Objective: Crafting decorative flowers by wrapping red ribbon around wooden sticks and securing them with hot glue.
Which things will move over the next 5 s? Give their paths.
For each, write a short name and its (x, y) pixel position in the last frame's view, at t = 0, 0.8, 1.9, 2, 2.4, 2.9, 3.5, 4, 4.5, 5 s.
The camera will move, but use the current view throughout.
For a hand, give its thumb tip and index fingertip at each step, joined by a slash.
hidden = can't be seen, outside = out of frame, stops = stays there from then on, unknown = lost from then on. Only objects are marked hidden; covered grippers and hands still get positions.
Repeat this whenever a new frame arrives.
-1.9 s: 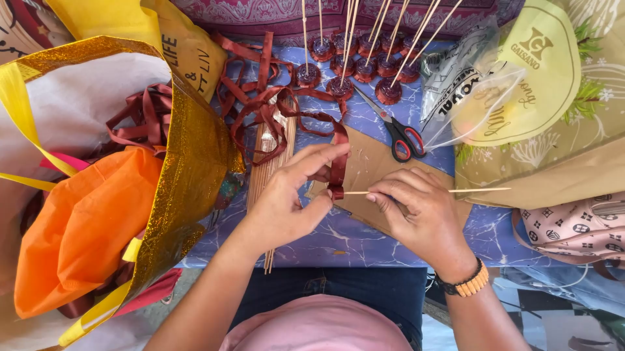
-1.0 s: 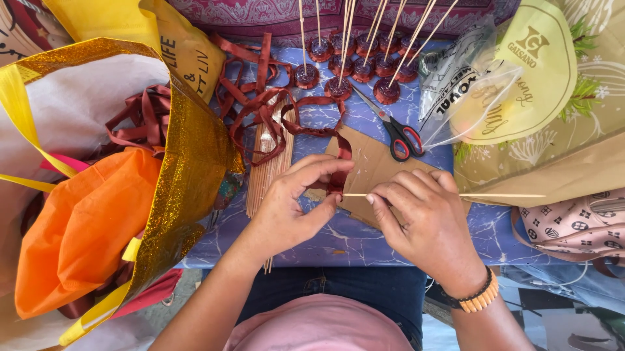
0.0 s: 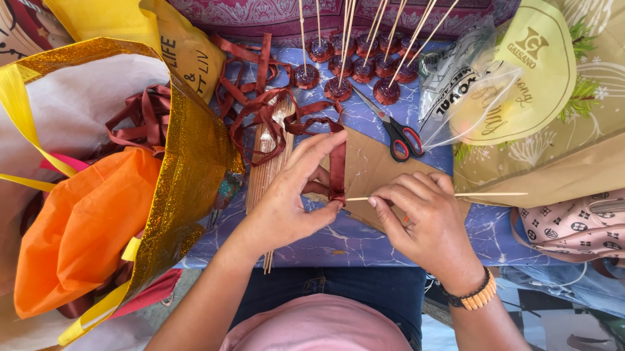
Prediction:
wooden skewer with ribbon bud: (434, 196) (385, 145) (412, 194) (413, 194) (413, 194) (412, 188) (414, 201) (367, 149) (411, 172) (378, 205)
long dark red satin ribbon: (338, 161) (283, 134) (342, 159) (342, 159) (341, 159) (335, 154) (336, 156) (276, 125) (304, 137) (303, 128)
blue hot glue gun: hidden (411, 197) (402, 188) (400, 188) (398, 190) (392, 212) (399, 206) (426, 198) (427, 197) (439, 202)
left hand: (334, 205)/(345, 133) (297, 179)/(272, 102) (342, 206)/(339, 129) (341, 206)/(339, 128) (340, 204)/(339, 127) (335, 200)/(331, 122) (338, 204)/(334, 128) (296, 169)/(260, 93) (320, 183)/(288, 100) (320, 176)/(286, 95)
right hand: (373, 196)/(375, 201) (418, 220)/(429, 205) (396, 185)/(400, 204) (391, 182)/(399, 204) (391, 185)/(408, 213) (384, 209)/(404, 230) (389, 207)/(409, 223) (429, 190)/(417, 211) (436, 201)/(464, 188) (319, 213)/(311, 212)

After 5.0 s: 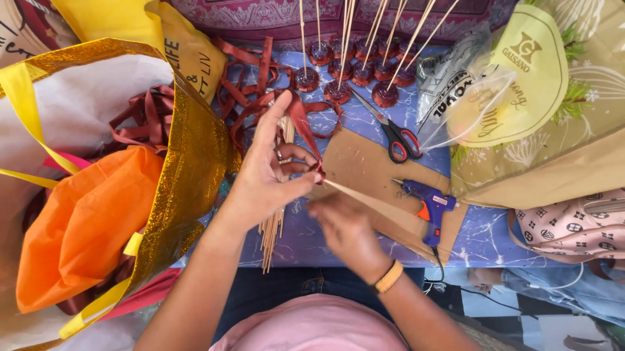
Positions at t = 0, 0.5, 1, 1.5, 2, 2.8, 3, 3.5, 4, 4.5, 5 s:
wooden skewer with ribbon bud: (376, 205) (346, 140) (392, 182) (430, 194) (431, 195) (438, 193) (438, 193) (435, 192) (429, 193) (430, 193) (442, 194)
long dark red satin ribbon: (303, 129) (227, 68) (293, 103) (319, 141) (333, 146) (334, 157) (339, 161) (340, 161) (336, 153) stops
left hand: (319, 176)/(286, 96) (261, 116)/(184, 33) (318, 149)/(266, 73) (321, 160)/(311, 100) (319, 186)/(335, 116) (319, 180)/(340, 135) (321, 183)/(349, 147) (324, 197)/(353, 149) (336, 203)/(352, 161) (344, 206)/(355, 172) (335, 202)/(352, 163)
right hand: (318, 213)/(310, 212) (349, 269)/(346, 270) (368, 251)/(369, 221) (370, 195)/(361, 194) (370, 193)/(365, 194) (372, 195)/(363, 196) (366, 196)/(364, 197) (365, 194)/(363, 196) (368, 192)/(364, 197) (369, 192)/(370, 199) (368, 196)/(370, 201)

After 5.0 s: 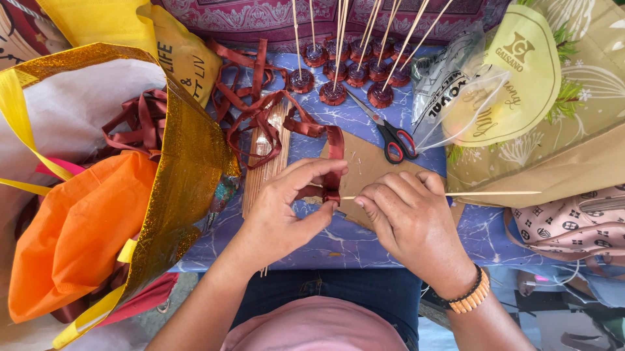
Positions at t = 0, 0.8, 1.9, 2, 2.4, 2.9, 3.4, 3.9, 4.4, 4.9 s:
wooden skewer with ribbon bud: (437, 195) (404, 170) (409, 226) (409, 227) (409, 231) (406, 224) (404, 214) (399, 207) (369, 152) (402, 180)
long dark red satin ribbon: (335, 156) (301, 144) (325, 159) (325, 158) (326, 163) (322, 157) (320, 154) (323, 154) (266, 119) (300, 136)
blue hot glue gun: (429, 201) (426, 203) (390, 178) (388, 176) (386, 175) (389, 203) (382, 213) (384, 210) (396, 199) (402, 201)
left hand: (331, 204)/(347, 164) (310, 184)/(299, 117) (330, 209)/(322, 127) (330, 209)/(322, 127) (333, 212)/(324, 129) (329, 206)/(318, 124) (325, 205)/(315, 123) (327, 199)/(320, 126) (292, 168)/(247, 89) (316, 187)/(285, 104)
right hand: (364, 198)/(366, 203) (441, 211)/(452, 212) (380, 185)/(388, 180) (378, 181)/(389, 173) (376, 182)/(389, 184) (379, 209)/(403, 225) (371, 221)/(394, 230) (376, 216)/(401, 234) (390, 206)/(401, 212) (423, 211)/(435, 212)

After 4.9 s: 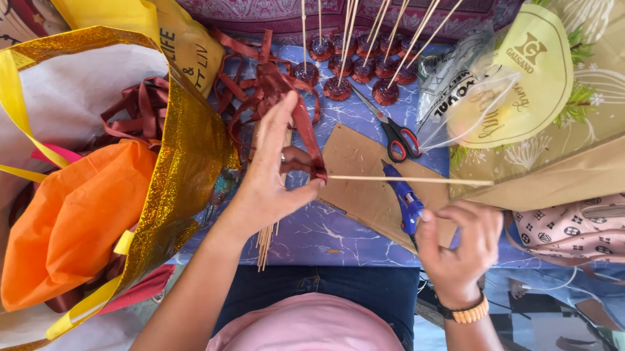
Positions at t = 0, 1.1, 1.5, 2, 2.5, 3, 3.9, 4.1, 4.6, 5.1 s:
wooden skewer with ribbon bud: (408, 179) (440, 198) (446, 190) (431, 172) (430, 171) (431, 170) (419, 167) (421, 169) (376, 138) (385, 175)
long dark red satin ribbon: (306, 131) (330, 156) (345, 152) (332, 143) (333, 139) (330, 137) (321, 145) (321, 146) (281, 127) (307, 148)
left hand: (320, 183)/(292, 97) (322, 173)/(337, 116) (330, 208)/(361, 141) (320, 194)/(346, 128) (336, 195)/(349, 146) (335, 189)/(350, 149) (326, 191)/(330, 117) (325, 195)/(325, 115) (297, 171)/(273, 94) (315, 192)/(308, 117)
right hand: (428, 212)/(439, 213) (356, 201)/(360, 203) (362, 185)/(362, 189) (360, 172)/(358, 179) (362, 173)/(360, 183) (353, 174)/(364, 182) (343, 181)/(354, 188) (342, 187)/(347, 190) (392, 218)/(415, 196) (398, 221)/(400, 216)

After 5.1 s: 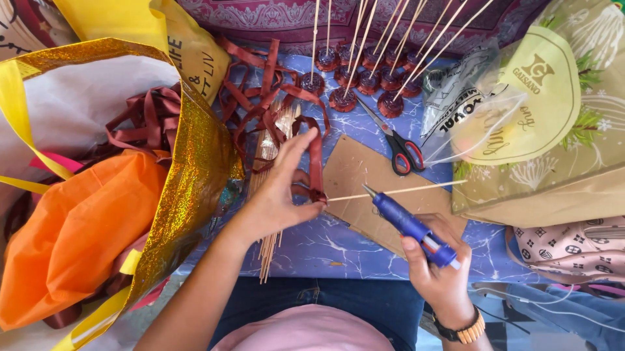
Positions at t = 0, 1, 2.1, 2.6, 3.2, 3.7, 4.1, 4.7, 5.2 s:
wooden skewer with ribbon bud: (394, 191) (410, 212) (381, 178) (405, 200) (421, 194) (424, 201) (427, 195) (432, 193) (432, 190)
long dark red satin ribbon: (315, 161) (331, 176) (301, 149) (311, 163) (316, 176) (315, 173) (329, 168) (336, 157) (337, 156)
blue hot glue gun: (414, 229) (386, 188) (403, 223) (383, 185) stops
left hand: (323, 206)/(317, 131) (331, 220)/(332, 139) (310, 196)/(298, 113) (319, 211)/(308, 130) (326, 209)/(311, 135) (307, 158)/(315, 120) (329, 184)/(342, 136) (331, 213)/(352, 157) (340, 215)/(353, 172)
right hand: (406, 238)/(408, 231) (383, 193)/(391, 203) (394, 229)/(410, 238) (404, 224)/(428, 218) (345, 215)/(342, 213) (344, 221)/(348, 218) (349, 204)/(348, 206) (357, 192)/(355, 199) (359, 192)/(364, 202)

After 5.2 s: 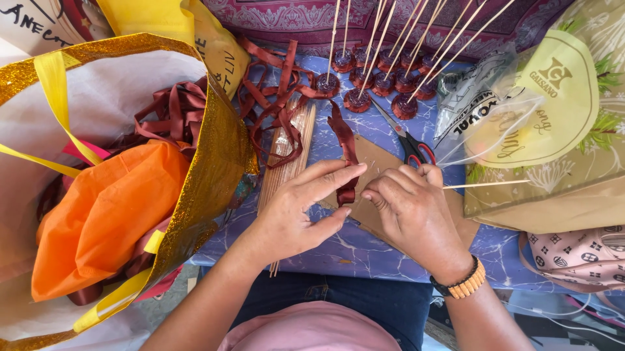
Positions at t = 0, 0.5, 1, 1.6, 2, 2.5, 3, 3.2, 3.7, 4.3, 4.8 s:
wooden skewer with ribbon bud: (441, 188) (442, 184) (414, 169) (431, 179) (427, 184) (431, 192) (441, 200) (438, 201) (398, 154) (408, 182) (413, 206)
long dark red satin ribbon: (349, 151) (343, 150) (328, 152) (333, 153) (335, 159) (341, 153) (345, 155) (348, 158) (304, 136) (326, 150) (343, 166)
blue hot glue gun: (393, 183) (393, 183) (393, 183) (393, 183) (393, 183) (393, 183) (393, 183) (393, 183) (393, 183) (421, 218) (400, 182)
left hand: (349, 209)/(364, 167) (348, 198)/(357, 159) (334, 189)/(340, 146) (342, 185)/(335, 128) (332, 176)/(340, 136) (343, 208)/(352, 124) (345, 208)/(352, 123) (346, 211)/(357, 125) (315, 185)/(297, 106) (336, 197)/(326, 119) (342, 219)/(347, 135)
right hand: (368, 188)/(373, 199) (368, 190)/(366, 189) (585, 135)/(550, 142) (360, 198)/(356, 193) (357, 207)/(354, 205) (363, 203)/(356, 198) (370, 206)/(369, 201) (367, 205)/(367, 200) (422, 231)/(443, 203) (411, 225)/(415, 228) (391, 186)/(402, 198)

